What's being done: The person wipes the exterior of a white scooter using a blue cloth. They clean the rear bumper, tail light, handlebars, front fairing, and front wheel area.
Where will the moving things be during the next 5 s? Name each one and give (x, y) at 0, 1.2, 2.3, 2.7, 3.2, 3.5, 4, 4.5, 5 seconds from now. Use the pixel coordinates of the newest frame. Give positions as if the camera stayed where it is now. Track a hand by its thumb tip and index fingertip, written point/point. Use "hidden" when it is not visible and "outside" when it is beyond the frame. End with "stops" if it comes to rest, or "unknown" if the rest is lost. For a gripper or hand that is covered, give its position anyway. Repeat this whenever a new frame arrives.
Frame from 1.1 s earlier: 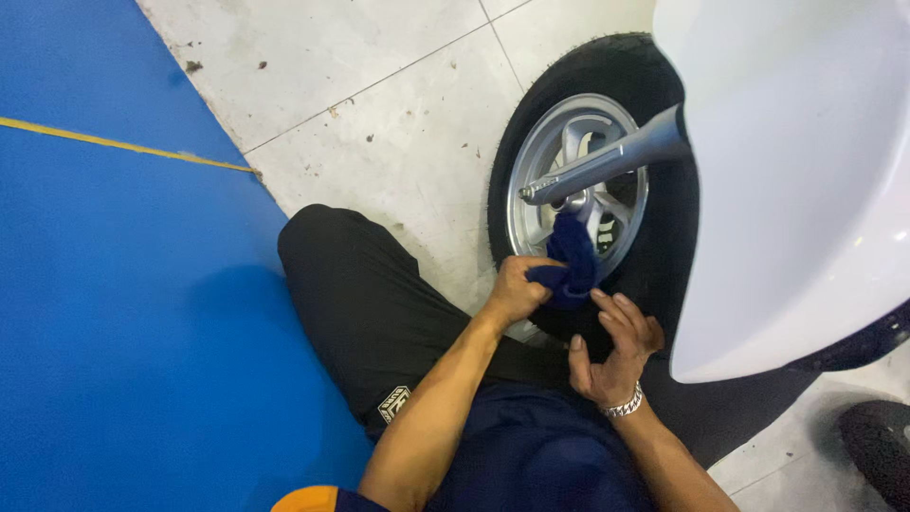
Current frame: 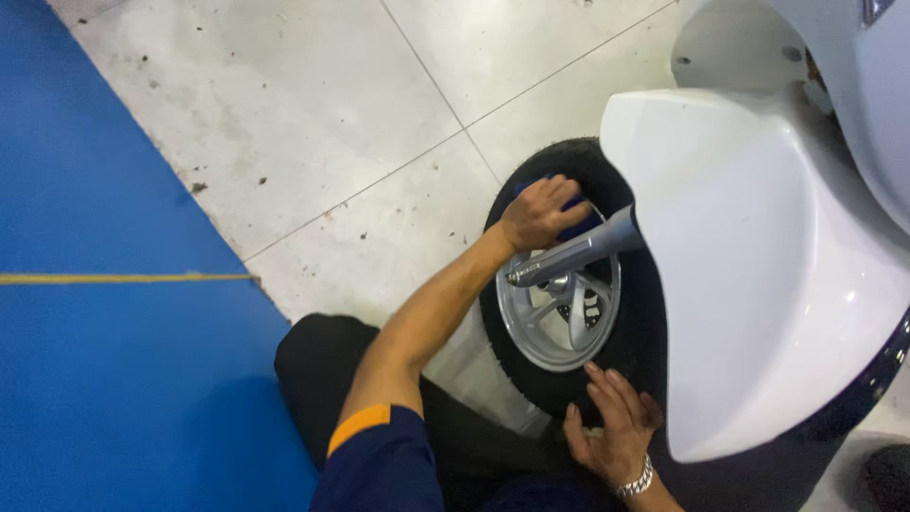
blue cloth: (569, 213) (529, 249) (481, 227) (487, 277) (545, 252) (558, 227) (560, 254) (550, 244) (561, 234)
scooter front wheel: (566, 282) (518, 327) (523, 222) (512, 205) stops
left hand: (573, 216)/(583, 207) (542, 227)/(534, 228) (450, 258)/(467, 236) (469, 261)/(463, 223) (535, 252)/(507, 234) (544, 213)/(525, 199) (548, 267)/(540, 244) (579, 263)/(572, 236) (583, 250)/(553, 236)
right hand: (573, 407)/(590, 391) (494, 407)/(492, 397) (591, 293)/(610, 270) (619, 252)/(652, 232) (647, 210)/(640, 193) (643, 219)/(650, 196) (643, 215)/(647, 190) (649, 212)/(651, 187) (640, 217)/(649, 191)

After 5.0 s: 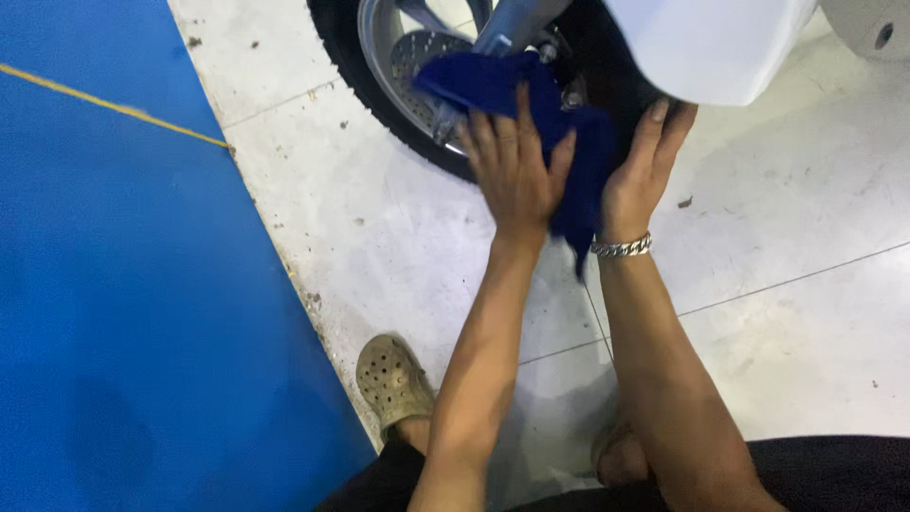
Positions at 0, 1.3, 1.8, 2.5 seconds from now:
blue cloth: (533, 117) (453, 212) (529, 114) (606, 224)
left hand: (562, 149)/(519, 116) (418, 214)/(433, 195) (595, 143)/(549, 127) (607, 184)/(601, 180)
right hand: (661, 110)/(694, 82) (498, 275)/(499, 280) (549, 240)/(553, 230) (628, 188)/(612, 203)

